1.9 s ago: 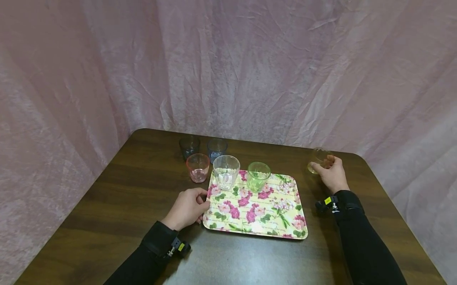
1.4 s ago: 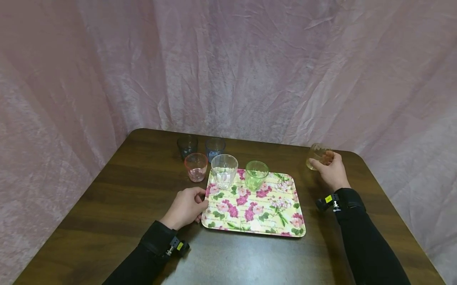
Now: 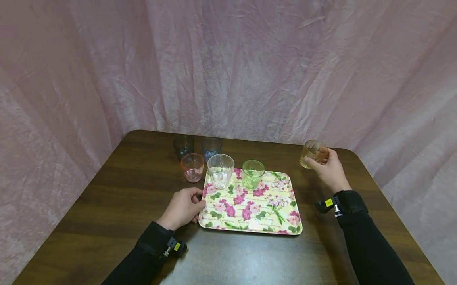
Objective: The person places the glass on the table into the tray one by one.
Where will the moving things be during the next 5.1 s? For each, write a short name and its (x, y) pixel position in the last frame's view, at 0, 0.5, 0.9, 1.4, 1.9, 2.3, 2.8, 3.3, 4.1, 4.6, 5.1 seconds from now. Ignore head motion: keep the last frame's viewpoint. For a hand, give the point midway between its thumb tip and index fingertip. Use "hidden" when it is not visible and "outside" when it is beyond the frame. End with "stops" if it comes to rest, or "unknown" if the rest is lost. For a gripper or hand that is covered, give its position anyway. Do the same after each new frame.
yellow glass: (312, 154) (308, 156) (304, 157) (298, 161) (294, 164) (290, 168) (286, 172) (283, 174) (279, 176) stops
right hand: (312, 153) (308, 155) (303, 156) (297, 159) (293, 163) (288, 168) (284, 173) (280, 175) (277, 176) stops

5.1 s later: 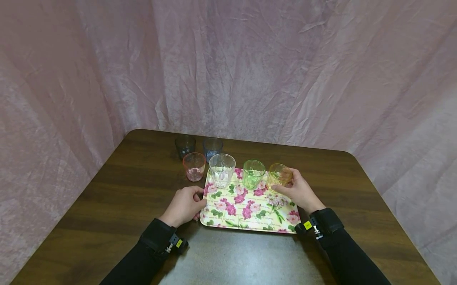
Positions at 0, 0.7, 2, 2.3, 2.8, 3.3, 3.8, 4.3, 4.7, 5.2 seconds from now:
pink glass: (194, 166) (194, 166) (194, 166) (194, 166) (194, 166) (194, 165) (193, 163) (192, 161) (192, 159) (192, 154)
left hand: (204, 197) (202, 192) (187, 163) (191, 165) (193, 166) (192, 165) (191, 164) (189, 161) (189, 158) (191, 153)
right hand: (276, 177) (283, 180) (296, 210) (293, 213) stops

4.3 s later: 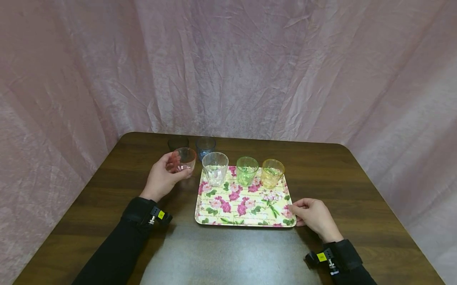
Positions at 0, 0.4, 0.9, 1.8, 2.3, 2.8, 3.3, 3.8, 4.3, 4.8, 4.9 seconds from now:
pink glass: (185, 162) (184, 159) (184, 154) (194, 152) (202, 152) (208, 151) (218, 152) (227, 154) (239, 158) (249, 163) (250, 164)
left hand: (182, 161) (182, 159) (183, 153) (192, 150) (199, 150) (206, 150) (215, 151) (224, 153) (236, 157) (245, 163) (246, 164)

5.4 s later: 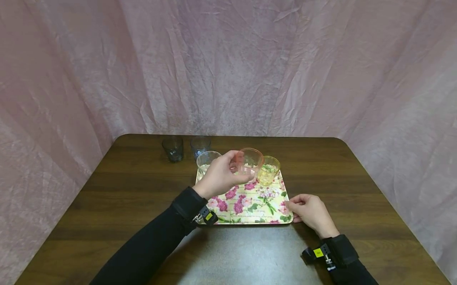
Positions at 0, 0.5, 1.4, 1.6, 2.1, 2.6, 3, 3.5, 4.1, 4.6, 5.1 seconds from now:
pink glass: (249, 165) (255, 169) (265, 181) (268, 183) (273, 193) (274, 195) stops
left hand: (246, 165) (251, 170) (260, 181) (263, 185) (268, 194) (269, 197) (269, 198) (270, 196) (266, 189) (258, 182) (247, 176)

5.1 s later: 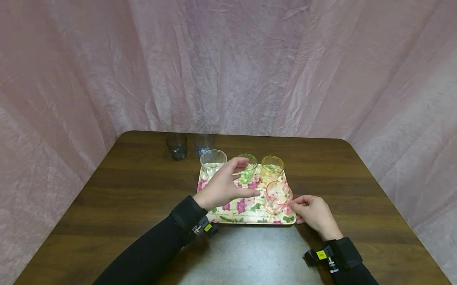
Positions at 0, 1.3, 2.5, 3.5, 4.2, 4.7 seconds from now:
left hand: (251, 176) (205, 137) (178, 120) (169, 130) (174, 138) (177, 145)

